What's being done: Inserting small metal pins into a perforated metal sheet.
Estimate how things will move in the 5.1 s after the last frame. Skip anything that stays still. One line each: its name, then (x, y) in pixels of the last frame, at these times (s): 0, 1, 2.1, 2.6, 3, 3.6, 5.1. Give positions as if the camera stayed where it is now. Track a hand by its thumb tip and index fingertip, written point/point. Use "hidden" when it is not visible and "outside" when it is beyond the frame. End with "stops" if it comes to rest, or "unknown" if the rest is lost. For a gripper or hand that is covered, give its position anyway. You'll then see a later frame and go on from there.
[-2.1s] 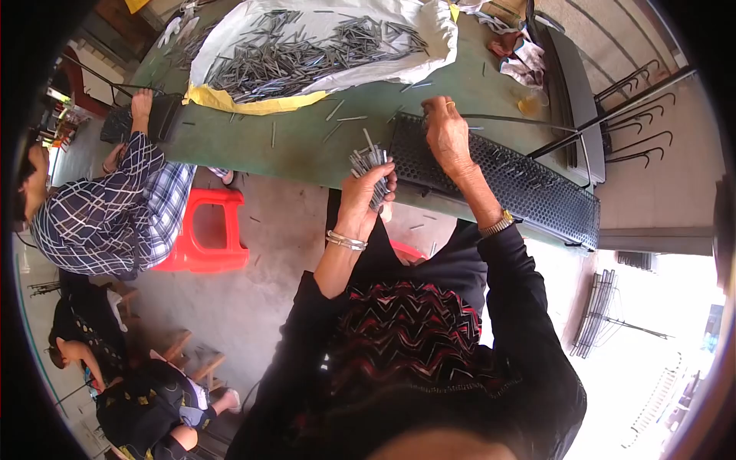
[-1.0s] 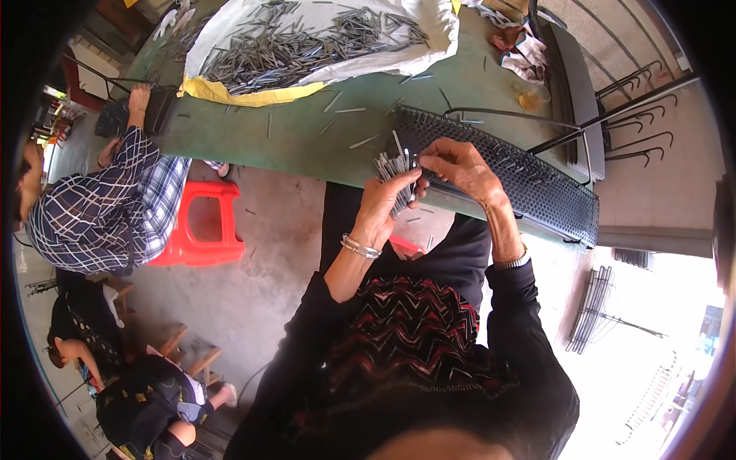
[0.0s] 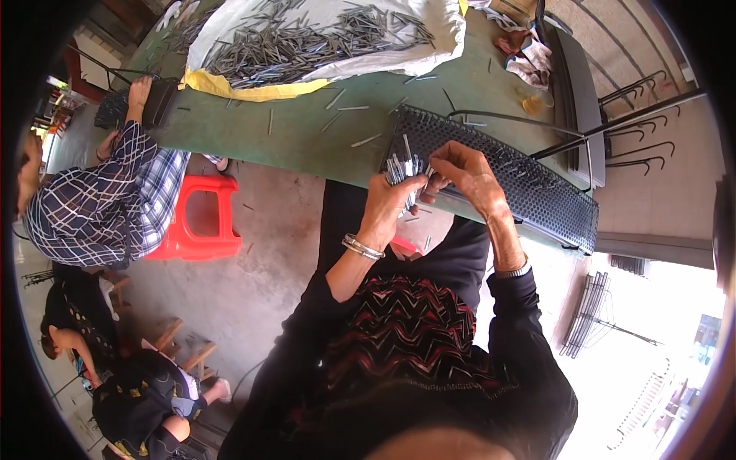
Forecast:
bundle of metal pins: (404, 175) (405, 179) (412, 182) (422, 183) (423, 186) (419, 184) (433, 184)
small metal pin: hidden hidden (450, 158) (466, 120) hidden hidden hidden
small metal pin: (407, 146) (404, 148) (409, 152) (421, 153) (424, 157) (419, 154) (441, 158)
left hand: (425, 176)/(426, 176) (423, 175)/(425, 175) (430, 178)/(431, 176) (441, 180)/(440, 183) (442, 186)/(442, 187) (438, 181)/(441, 182) (454, 185)/(450, 192)
right hand: (436, 161)/(434, 161) (446, 117)/(447, 113) (469, 145)/(468, 145) (464, 112)/(468, 111) (463, 113)/(466, 111) (445, 173)/(445, 174) (482, 125)/(484, 124)

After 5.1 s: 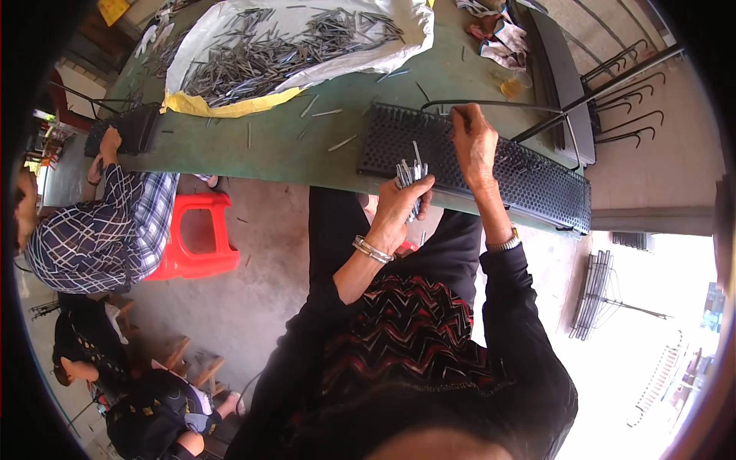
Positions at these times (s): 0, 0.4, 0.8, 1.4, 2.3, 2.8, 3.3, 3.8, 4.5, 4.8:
small metal pin: (416, 153) (424, 158) (431, 164) (431, 164) (446, 117) hidden hidden hidden hidden hidden
small metal pin: hidden hidden hidden hidden hidden (438, 175) (450, 156) (462, 125) hidden hidden
left hand: (431, 178)/(429, 186) (435, 185)/(432, 194) (441, 192)/(435, 200) (440, 191)/(436, 197) (436, 180)/(438, 179) (440, 184)/(440, 183) (432, 173)/(436, 175) (429, 176)/(438, 174) (436, 178)/(437, 183) (436, 180)/(436, 181)
right hand: (455, 114)/(457, 113) (445, 111)/(447, 108) (433, 118)/(432, 112) (436, 144)/(436, 142) (445, 121)/(451, 118) (446, 172)/(443, 174) (463, 146)/(459, 147) (468, 117)/(466, 119) (460, 122)/(458, 118) (451, 121)/(451, 113)

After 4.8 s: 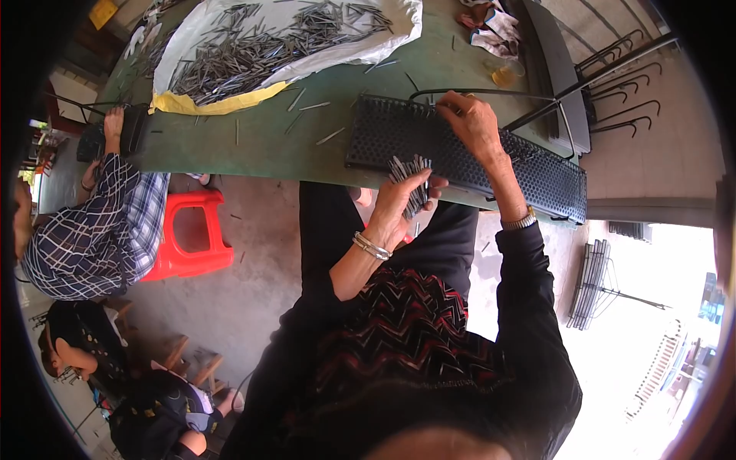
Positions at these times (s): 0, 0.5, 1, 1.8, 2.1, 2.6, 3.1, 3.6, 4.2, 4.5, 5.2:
bundle of metal pins: (412, 179) (408, 178) (409, 179) (417, 183) (415, 183) (413, 179) (421, 176) (425, 175) (424, 184) stops
small metal pin: hidden hidden (444, 159) (461, 118) hidden hidden hidden hidden hidden hidden hidden
small metal pin: hidden hidden hidden hidden hidden hidden hidden (443, 164) (481, 124) hidden hidden
left hand: (427, 170)/(428, 171) (424, 169)/(426, 169) (423, 168)/(428, 168) (433, 173)/(433, 175) (431, 173)/(431, 175) (429, 173)/(433, 173) (438, 177)/(443, 176) (441, 174)/(443, 175) (439, 179)/(441, 183) stops
right hand: (443, 110)/(443, 102) (441, 127)/(440, 126) (458, 141)/(455, 142) (467, 112)/(466, 109) (457, 114)/(456, 108) (442, 158)/(442, 154) (450, 167)/(449, 166) (451, 160)/(450, 159) (485, 116)/(489, 115) (476, 111)/(480, 111) (468, 113)/(471, 110)

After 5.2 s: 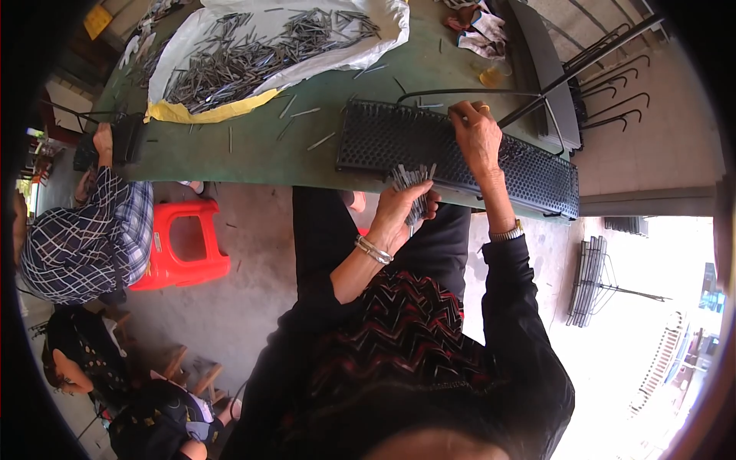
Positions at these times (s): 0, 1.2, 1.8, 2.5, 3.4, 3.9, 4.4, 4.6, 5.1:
bundle of metal pins: (413, 186) (414, 183) (413, 183) (416, 183) (408, 185) (402, 182) (368, 185) (360, 183) (353, 180)
small metal pin: hidden hidden (430, 168) (475, 125) hidden hidden hidden hidden hidden
small metal pin: hidden hidden hidden hidden hidden (421, 172) (388, 102) hidden hidden
left hand: (429, 181)/(429, 185) (431, 175)/(431, 178) (430, 177)/(431, 178) (432, 176)/(432, 180) (428, 180)/(430, 178) (421, 180)/(423, 179) (376, 171)/(386, 167) (369, 170)/(380, 165) (366, 167)/(371, 166)
right hand: (453, 112)/(456, 109) (453, 119)/(456, 117) (439, 166)/(438, 166) (468, 114)/(472, 114) (436, 170)/(434, 167) (427, 163)/(424, 165) (387, 93)/(387, 92) (374, 94)/(375, 93) (369, 102)/(369, 97)

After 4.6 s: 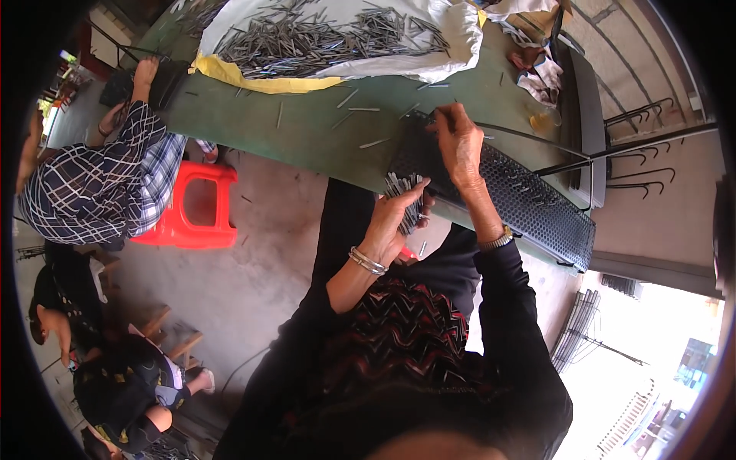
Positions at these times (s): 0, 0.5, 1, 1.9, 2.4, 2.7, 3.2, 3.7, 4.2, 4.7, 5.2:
left hand: (418, 185)/(428, 182) (417, 181)/(420, 181) (414, 179)/(417, 178) (417, 177)/(421, 176) (429, 183)/(434, 183) (428, 188)/(434, 185) (427, 184)/(429, 184) (432, 187)/(435, 186) (433, 187)/(439, 187) (433, 194)/(439, 192) (435, 187)/(437, 187)
right hand: (439, 113)/(440, 112) (432, 118)/(433, 113) (427, 141)/(429, 141) (449, 134)/(449, 135) (451, 114)/(453, 112) (444, 118)/(444, 114) (442, 151)/(445, 145) (442, 180)/(439, 179) (468, 129)/(469, 128) (457, 130)/(458, 127) (447, 129)/(449, 123)

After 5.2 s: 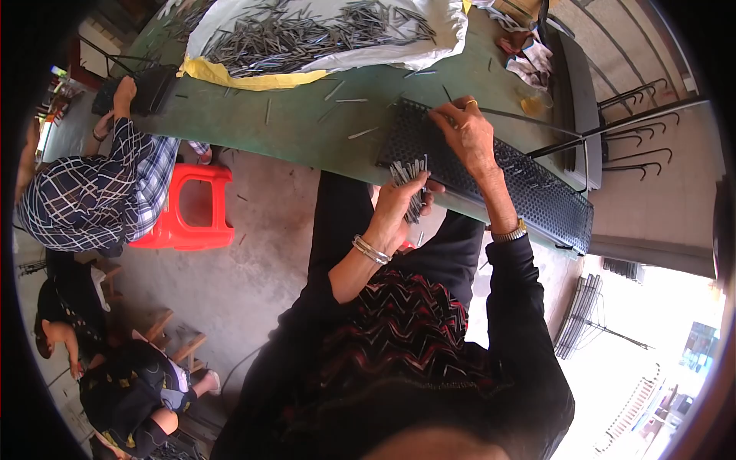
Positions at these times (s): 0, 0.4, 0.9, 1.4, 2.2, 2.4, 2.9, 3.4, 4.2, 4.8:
bundle of metal pins: (409, 183) (407, 183) (416, 182) (414, 178) (426, 195) (427, 200) (432, 198) (431, 201) (430, 197) (424, 191)
small metal pin: hidden hidden hidden (438, 170) (476, 125) (478, 127) hidden hidden hidden hidden
left hand: (427, 174)/(429, 175) (426, 175)/(428, 175) (437, 173)/(441, 174) (435, 170)/(439, 171) (441, 183)/(447, 184) (440, 187)/(448, 189) (444, 187)/(450, 186) (443, 190)/(451, 193) (444, 183)/(451, 188) (442, 180)/(443, 184)
right hand: (437, 116)/(439, 110) (435, 151)/(435, 149) (444, 163)/(443, 163) (443, 163)/(442, 161) (475, 116)/(477, 114) (470, 113)/(473, 111) (467, 113)/(471, 111) (465, 116)/(468, 113) (455, 120)/(455, 113) (459, 119)/(463, 114)

